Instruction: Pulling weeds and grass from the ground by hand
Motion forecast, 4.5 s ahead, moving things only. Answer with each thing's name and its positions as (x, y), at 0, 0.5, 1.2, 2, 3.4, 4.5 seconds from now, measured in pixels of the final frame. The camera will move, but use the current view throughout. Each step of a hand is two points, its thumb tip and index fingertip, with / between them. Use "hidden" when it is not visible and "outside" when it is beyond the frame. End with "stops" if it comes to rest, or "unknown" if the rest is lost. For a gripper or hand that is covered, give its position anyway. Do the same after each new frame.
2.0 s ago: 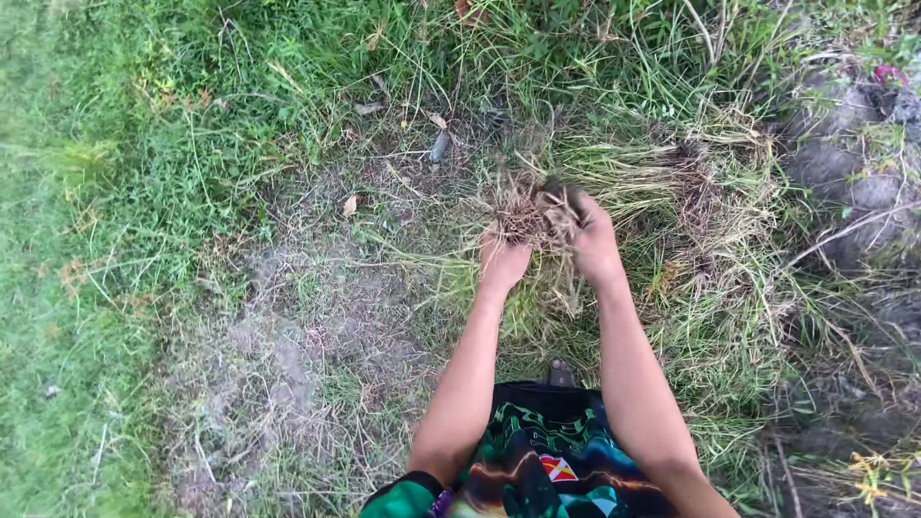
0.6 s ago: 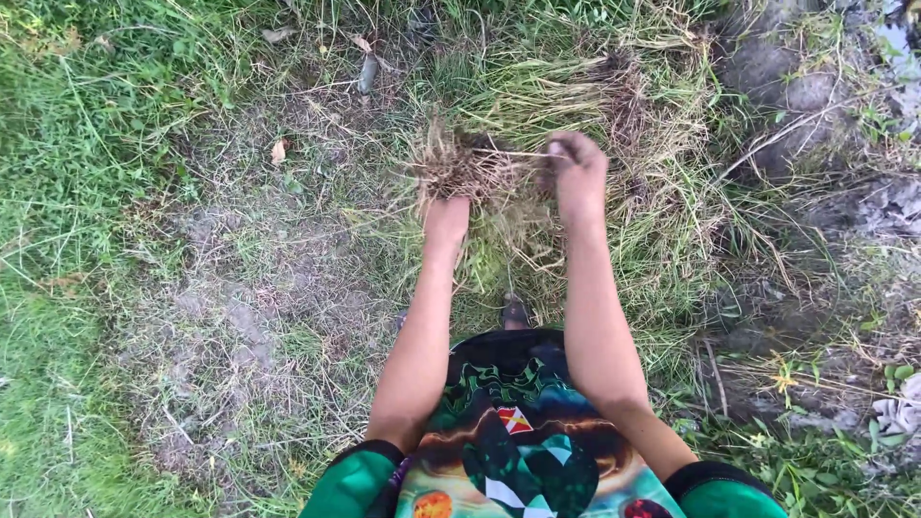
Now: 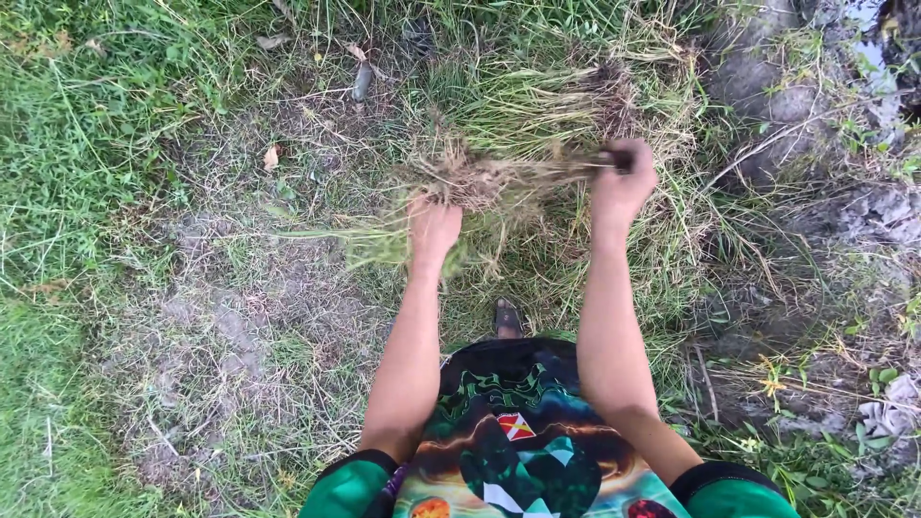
bunch of grass with brown roots: (458, 190) (497, 192) (492, 190) (484, 189) (490, 166) (480, 167)
left hand: (455, 212)/(454, 219) (500, 212)/(491, 206) (490, 206)/(493, 183) (487, 203)/(496, 192) (499, 193)/(498, 196) (484, 176)/(485, 174)
right hand: (609, 159)/(612, 146) (525, 194)/(525, 149) (563, 184)/(570, 151) (518, 191)/(506, 168) (502, 187)/(512, 174) (542, 153)/(551, 117)

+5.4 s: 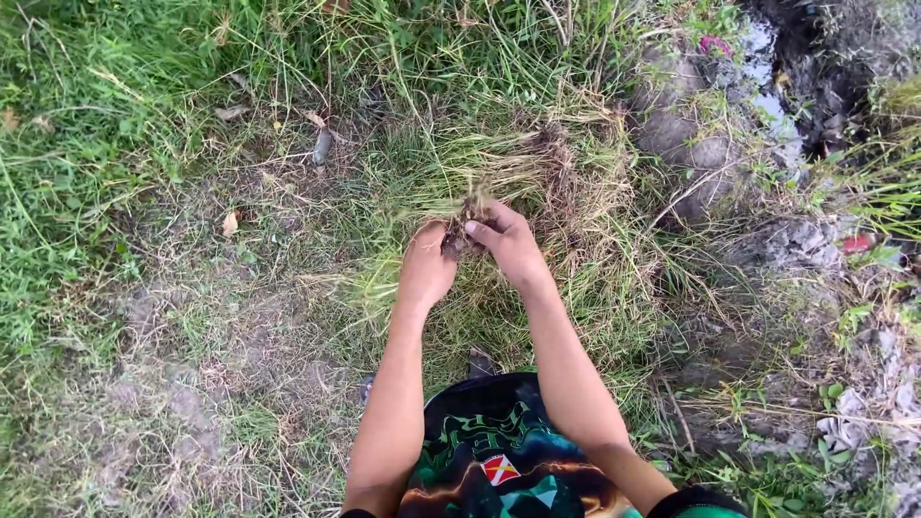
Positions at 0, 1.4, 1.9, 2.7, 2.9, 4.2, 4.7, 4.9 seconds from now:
bunch of grass with brown roots: (458, 230) (468, 252) (489, 210) stops
left hand: (451, 249)/(447, 239) (462, 253)/(473, 237) (555, 226)/(534, 177) (566, 251)/(546, 218) (562, 269)/(549, 233) (503, 228)/(515, 232) (530, 261)/(538, 245) (480, 249)/(491, 249)
right hand: (467, 225)/(463, 206) (478, 233)/(479, 220) (561, 204)/(538, 192) (554, 241)/(519, 230) (556, 239)/(519, 227) (537, 237)/(510, 227) (538, 240)/(498, 240) (544, 249)/(515, 231)

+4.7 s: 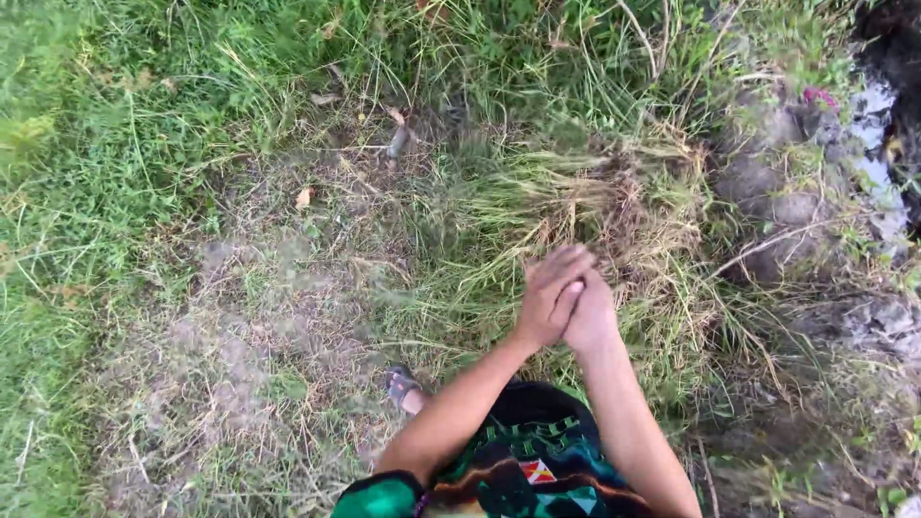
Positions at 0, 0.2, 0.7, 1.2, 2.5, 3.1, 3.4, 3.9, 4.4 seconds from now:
left hand: (575, 284)/(586, 270) (528, 265)/(539, 269) (612, 318)/(616, 287) (623, 289)/(582, 261) (591, 308)/(577, 269) (363, 406)/(338, 382) outside outside outside
right hand: (587, 264)/(547, 258) (591, 274)/(566, 252) (615, 282)/(562, 280) (621, 288)/(583, 263) (590, 267)/(550, 251) (400, 375)/(373, 352) outside outside outside

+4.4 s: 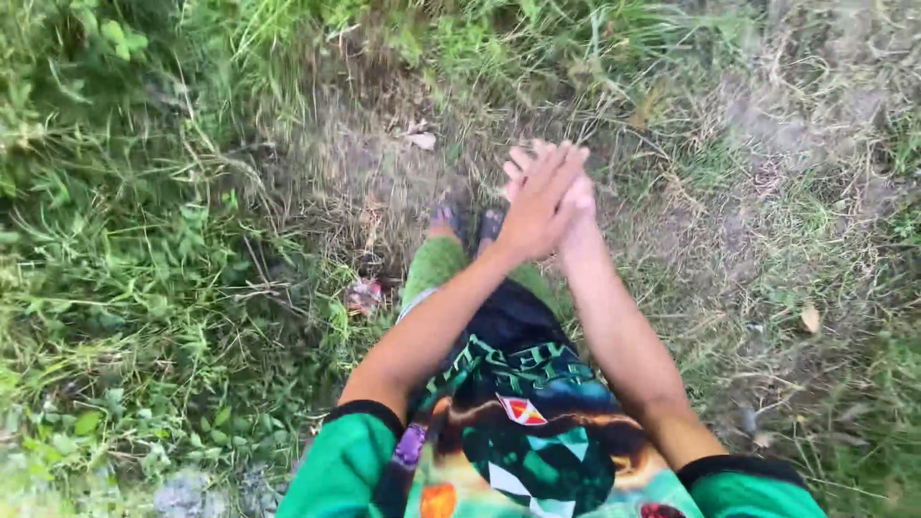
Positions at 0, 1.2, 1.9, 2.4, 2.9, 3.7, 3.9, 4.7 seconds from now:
bunch of leafy green weeds: hidden (402, 56) (408, 90) (404, 89) (410, 56) (406, 107) (409, 122) (407, 74)
left hand: (581, 211)/(576, 157) (399, 60)/(392, 45) (414, 100)/(413, 103) (417, 111)/(414, 111) (419, 73)/(417, 76) (390, 118)/(384, 114) (401, 128)/(400, 119) (408, 96)/(403, 71)
right hand: (585, 176)/(553, 148) (421, 79)/(415, 60) (421, 85)/(418, 90) (408, 80)/(406, 86) (421, 47)/(422, 48) (424, 120)/(425, 118) (427, 145)/(426, 137) (443, 113)/(444, 107)

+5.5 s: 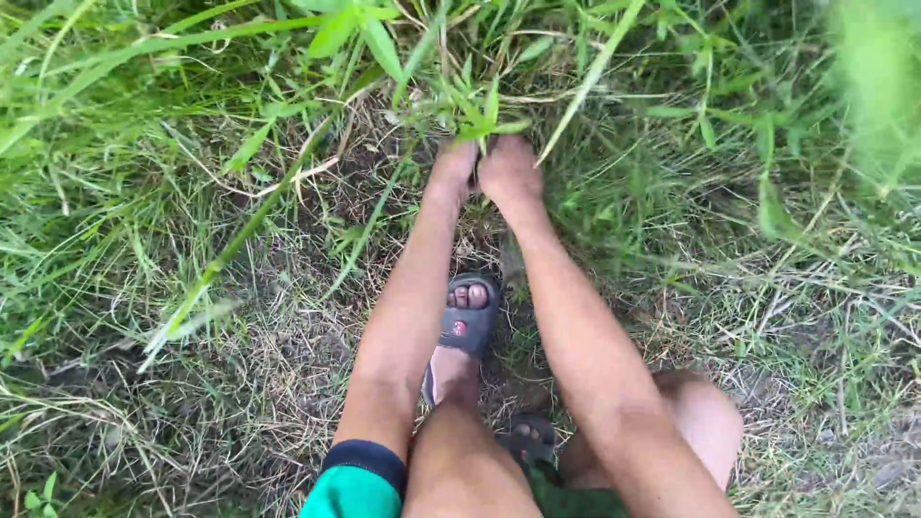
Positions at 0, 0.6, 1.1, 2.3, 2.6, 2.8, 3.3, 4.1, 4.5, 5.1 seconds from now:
bunch of leafy green weeds: (475, 137) (502, 225) (487, 214) (514, 185) (508, 188) (507, 185) (510, 176) (498, 191) (508, 191) (497, 201)
left hand: (479, 122)/(490, 133) (523, 230)/(512, 220) (499, 196)/(494, 198) (524, 169)/(518, 176) (512, 168)/(518, 174) (500, 155)/(490, 164) (515, 138)/(523, 158) (498, 170)/(484, 167) (507, 144)/(504, 144) (518, 160)/(522, 166)
right hand: (494, 153)/(497, 148) (526, 249)/(521, 249) (569, 164)/(558, 134) (581, 141)/(584, 126) (538, 142)/(550, 123) (544, 150)/(548, 137) (522, 191)/(521, 182) (536, 127)/(533, 128) (536, 151)/(551, 156) (519, 183)/(509, 182)

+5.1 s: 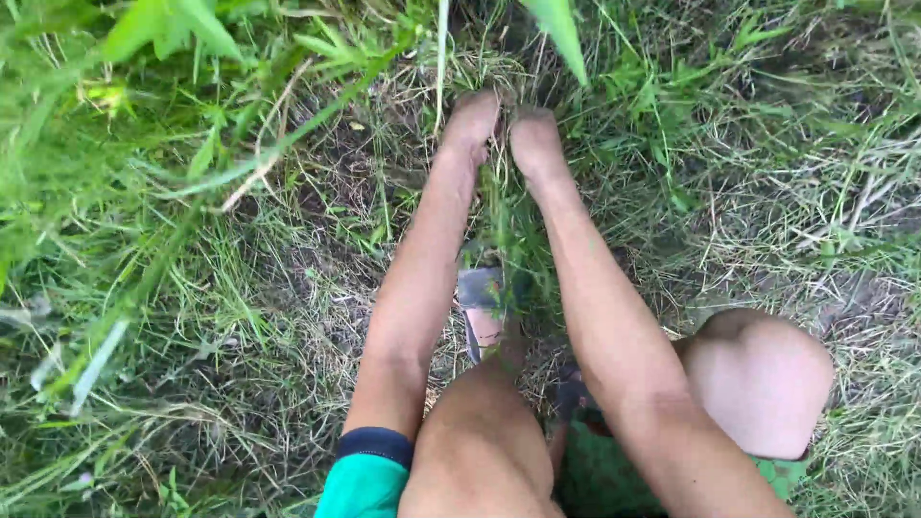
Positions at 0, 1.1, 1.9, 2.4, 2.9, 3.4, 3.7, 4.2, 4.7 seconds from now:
bunch of leafy green weeds: (497, 144) (496, 134) (489, 129) (674, 150) (542, 159) (574, 141) (588, 145) (485, 174) (524, 151)
left hand: (508, 91)/(516, 97) (488, 128)/(495, 135) (504, 154)/(502, 160) (665, 175)/(667, 163) (542, 154)/(546, 140) (577, 100)/(582, 111) (596, 116)/(593, 127) (485, 165)/(492, 153) (530, 156)/(522, 165)
right hand: (519, 118)/(508, 119) (505, 81)/(507, 83) (474, 118)/(477, 112) (689, 116)/(704, 83) (565, 119)/(593, 115) (633, 111)/(644, 99) (599, 156)/(595, 156) (535, 198)/(536, 207) (583, 123)/(627, 122)

